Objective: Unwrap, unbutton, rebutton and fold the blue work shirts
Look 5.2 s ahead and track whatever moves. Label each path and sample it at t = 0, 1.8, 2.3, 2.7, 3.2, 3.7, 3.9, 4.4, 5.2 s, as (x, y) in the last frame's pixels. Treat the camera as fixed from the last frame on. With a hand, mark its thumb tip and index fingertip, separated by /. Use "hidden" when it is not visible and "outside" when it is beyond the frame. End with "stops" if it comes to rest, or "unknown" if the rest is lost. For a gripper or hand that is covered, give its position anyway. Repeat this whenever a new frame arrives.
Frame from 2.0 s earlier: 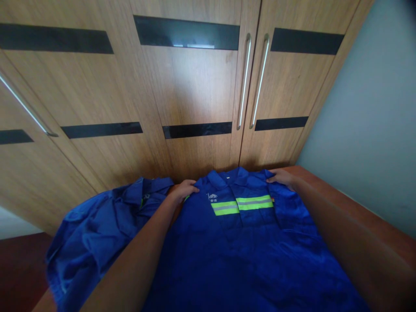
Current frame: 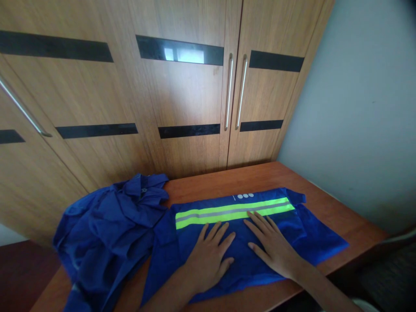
bright blue work shirt with wide reflective stripes: (239, 243) (230, 232) (225, 239) (224, 236) (227, 235) (229, 229) (228, 230) (227, 230) (223, 241)
left hand: (232, 263)/(240, 236) (264, 247)/(269, 232) (248, 279)/(259, 258) (194, 229)/(204, 226) (207, 228)/(210, 220) (217, 211)/(218, 200) (213, 212)/(214, 202) (211, 215)/(212, 206) (194, 259)/(196, 242)
right hand: (251, 246)/(244, 222) (218, 206)/(218, 191) (223, 224)/(214, 225) (249, 224)/(240, 218) (262, 254)/(265, 221) (260, 243)/(273, 225) (262, 240)/(271, 222) (264, 243)/(272, 218) (279, 256)/(262, 232)

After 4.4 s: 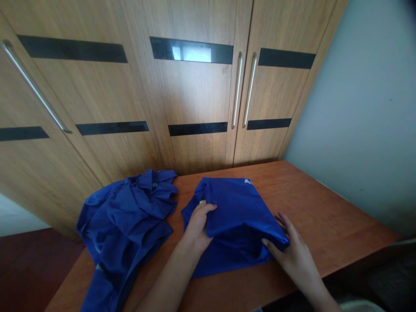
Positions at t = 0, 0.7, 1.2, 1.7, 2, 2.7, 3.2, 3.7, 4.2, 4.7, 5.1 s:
bright blue work shirt with wide reflective stripes: (234, 224) (230, 234) (231, 236) (231, 236) (231, 236) (228, 233) (255, 193) (258, 184) stops
darker blue work shirt with large buttons: (125, 224) (125, 224) (125, 224) (125, 224) (125, 224) (125, 224) (125, 224) (125, 224) (125, 224) (129, 225) (171, 232)
left hand: (219, 209)/(219, 200) (203, 248)/(204, 233) (192, 247)/(193, 229) (223, 228)/(216, 205) (219, 231)/(210, 207) (213, 235)/(208, 211) (216, 240)/(215, 221) (216, 241)/(215, 222) (213, 239)/(213, 219) (136, 200)/(122, 191) (178, 211)/(169, 197)
right hand: (270, 237)/(278, 214) (284, 251)/(268, 227) (289, 247)/(275, 221) (237, 217)/(233, 199) (237, 218)/(234, 200) (224, 232)/(228, 208) (251, 194)/(255, 182) (257, 187)/(259, 176) (244, 192)/(246, 183) (237, 200)/(239, 191) (235, 201)/(235, 192)

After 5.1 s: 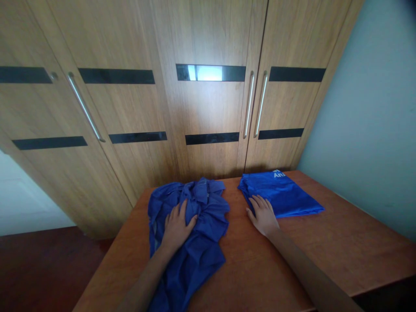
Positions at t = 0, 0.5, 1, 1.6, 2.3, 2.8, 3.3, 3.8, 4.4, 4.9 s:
darker blue work shirt with large buttons: (187, 234) (212, 238) (209, 234) (214, 234) (214, 233) (212, 231) (213, 238) (213, 238) stops
left hand: (194, 215)/(185, 200) (192, 199)/(187, 189) (173, 180)/(175, 179) (146, 223)/(154, 219) (183, 209)/(184, 210) (174, 200)/(174, 200) (177, 223)/(180, 219) (175, 220)/(175, 221) (186, 214)/(186, 213) (192, 214)/(192, 212)
right hand: (249, 208)/(248, 200) (230, 186)/(232, 181) (228, 166)/(228, 162) (296, 204)/(286, 200) (250, 203)/(248, 196) (259, 196)/(249, 194) (263, 226)/(266, 219) (255, 214)/(249, 209) (264, 199)/(256, 191) (268, 201)/(259, 191)

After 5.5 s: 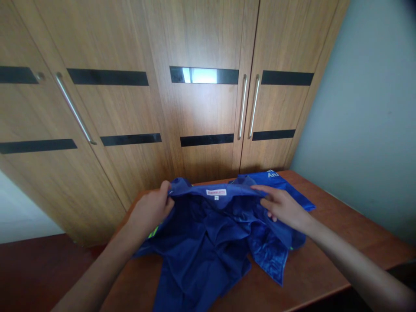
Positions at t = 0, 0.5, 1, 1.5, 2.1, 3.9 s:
darker blue work shirt with large buttons: (209, 236) (202, 184) (210, 221) (208, 224) (205, 231) (205, 241)
left hand: (171, 198)/(171, 190) (146, 60)/(157, 69) (205, 175)/(206, 165) (170, 224)/(170, 220) (184, 248)/(189, 247) (139, 257)/(134, 241)
right hand: (260, 201)/(251, 188) (264, 58)/(235, 60) (204, 159)/(205, 154) (251, 211)/(246, 206) (258, 243)/(257, 245) (273, 236)/(270, 230)

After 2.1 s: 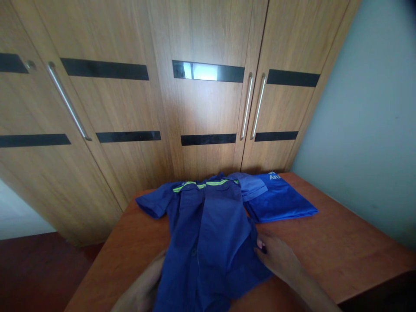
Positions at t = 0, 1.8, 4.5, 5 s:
darker blue work shirt with large buttons: (207, 236) (206, 245) stops
left hand: (185, 255)/(190, 253) (136, 263)/(131, 245) unknown
right hand: (261, 248)/(260, 250) (276, 241)/(272, 234) (238, 295)/(234, 298) (238, 292)/(238, 300)

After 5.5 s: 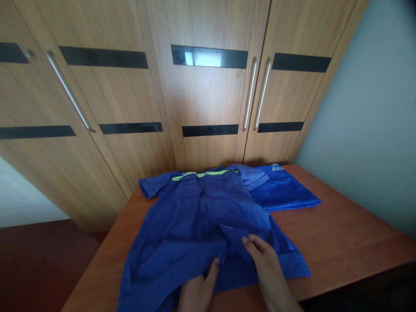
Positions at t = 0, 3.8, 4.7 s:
right hand: (242, 239)/(243, 248) (213, 247)/(214, 243) (222, 235)/(221, 238)

